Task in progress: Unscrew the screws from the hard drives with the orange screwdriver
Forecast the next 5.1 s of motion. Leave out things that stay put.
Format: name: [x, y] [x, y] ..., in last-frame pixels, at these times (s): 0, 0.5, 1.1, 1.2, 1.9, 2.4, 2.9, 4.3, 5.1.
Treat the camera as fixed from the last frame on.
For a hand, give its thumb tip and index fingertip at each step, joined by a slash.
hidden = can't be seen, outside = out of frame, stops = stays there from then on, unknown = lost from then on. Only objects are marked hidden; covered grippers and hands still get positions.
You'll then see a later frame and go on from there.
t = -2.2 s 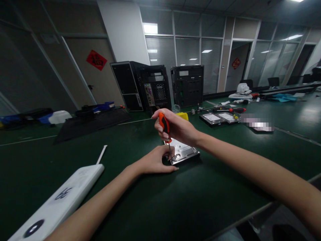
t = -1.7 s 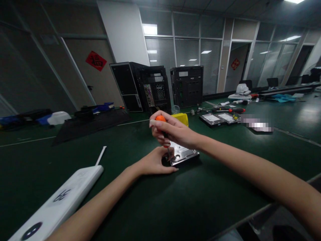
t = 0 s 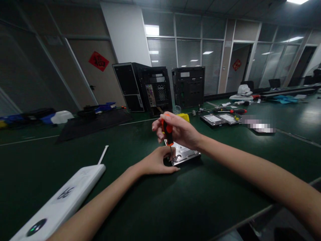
orange and black screwdriver: [169, 136] [170, 133] [172, 133] [171, 133] [170, 134] [170, 132] [170, 133] [170, 133] [178, 123]
right hand: [164, 118]/[164, 124] [168, 111]/[163, 125] [165, 117]/[167, 120] [164, 119]/[167, 120] [168, 115]/[162, 120] [168, 113]/[156, 110] [164, 117]/[163, 117] [168, 115]/[163, 124] [181, 96]/[172, 105]

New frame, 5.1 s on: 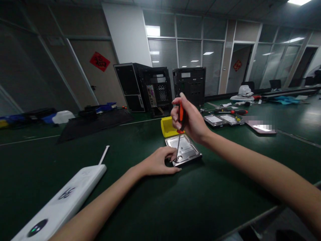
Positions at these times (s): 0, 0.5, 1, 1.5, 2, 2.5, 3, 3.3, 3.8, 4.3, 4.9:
orange and black screwdriver: [181, 124] [182, 133] [182, 141] [183, 141] [181, 140] [175, 138] [177, 139] [176, 141] [175, 143] stops
left hand: [181, 170]/[174, 163] [181, 171]/[173, 163] [166, 144]/[159, 147] [167, 144]/[165, 151] [167, 145]/[166, 151] [171, 145]/[172, 144] [166, 143]/[167, 143] [169, 148]/[169, 147] [169, 150]/[169, 150] [166, 150]/[167, 147] [166, 150]/[167, 148]
right hand: [184, 96]/[174, 105] [179, 137]/[178, 138] [184, 147]/[182, 146] [186, 146]/[184, 144] [184, 145]/[182, 145] [169, 143]/[167, 140] [172, 145]/[165, 143] [173, 145]/[168, 146] [172, 148]/[168, 148] [171, 149]/[169, 149] [172, 151]/[170, 150]

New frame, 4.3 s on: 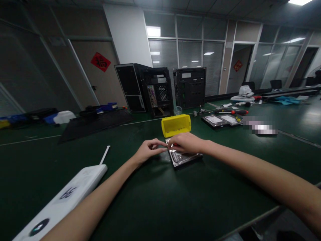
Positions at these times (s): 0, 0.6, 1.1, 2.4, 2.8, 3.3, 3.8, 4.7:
orange and black screwdriver: [176, 145] [177, 146] [177, 145] [171, 126] [166, 127] [166, 127] [166, 126] [162, 127]
left hand: [166, 150]/[168, 147] [167, 151]/[167, 148] [167, 155]/[169, 149] [169, 156]/[170, 150] stops
right hand: [172, 149]/[170, 149] [172, 151]/[171, 150] [174, 151]/[171, 150] [165, 111]/[158, 107] [159, 116]/[154, 111] [158, 114]/[155, 114] [160, 112]/[159, 114] [152, 117]/[152, 119]

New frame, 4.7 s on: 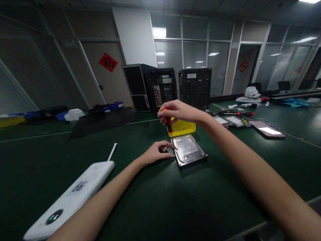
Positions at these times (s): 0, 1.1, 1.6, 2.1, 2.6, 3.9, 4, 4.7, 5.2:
left hand: [174, 156]/[175, 148] [173, 151]/[176, 149] [177, 148]/[176, 149] [177, 148]/[177, 149] [177, 148]/[176, 146] [175, 153]/[176, 148] stops
right hand: [160, 115]/[160, 118] [165, 115]/[168, 118] [163, 114]/[166, 118] [165, 114]/[163, 111] [166, 114]/[164, 113] [168, 115]/[165, 115] [168, 115]/[165, 115] [166, 112]/[163, 116] [167, 117]/[161, 113]

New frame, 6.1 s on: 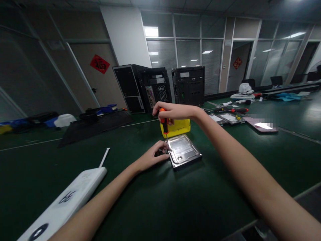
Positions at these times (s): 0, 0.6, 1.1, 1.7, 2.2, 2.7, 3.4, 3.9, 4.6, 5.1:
right hand: [159, 117]/[155, 116] [156, 118]/[156, 118] [155, 121]/[154, 120] [155, 114]/[150, 119] [155, 114]/[147, 114] [152, 120]/[153, 121] [151, 118]/[158, 122] [153, 118]/[148, 119] [154, 116]/[153, 120] [155, 111]/[158, 122]

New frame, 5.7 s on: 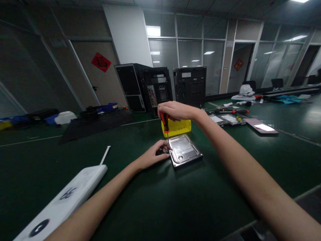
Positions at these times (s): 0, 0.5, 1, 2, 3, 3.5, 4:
right hand: [159, 109]/[161, 118] [154, 114]/[161, 118] [155, 113]/[160, 116] [153, 116]/[158, 119] [155, 116]/[152, 114] [157, 112]/[156, 112] [156, 112]/[156, 115]

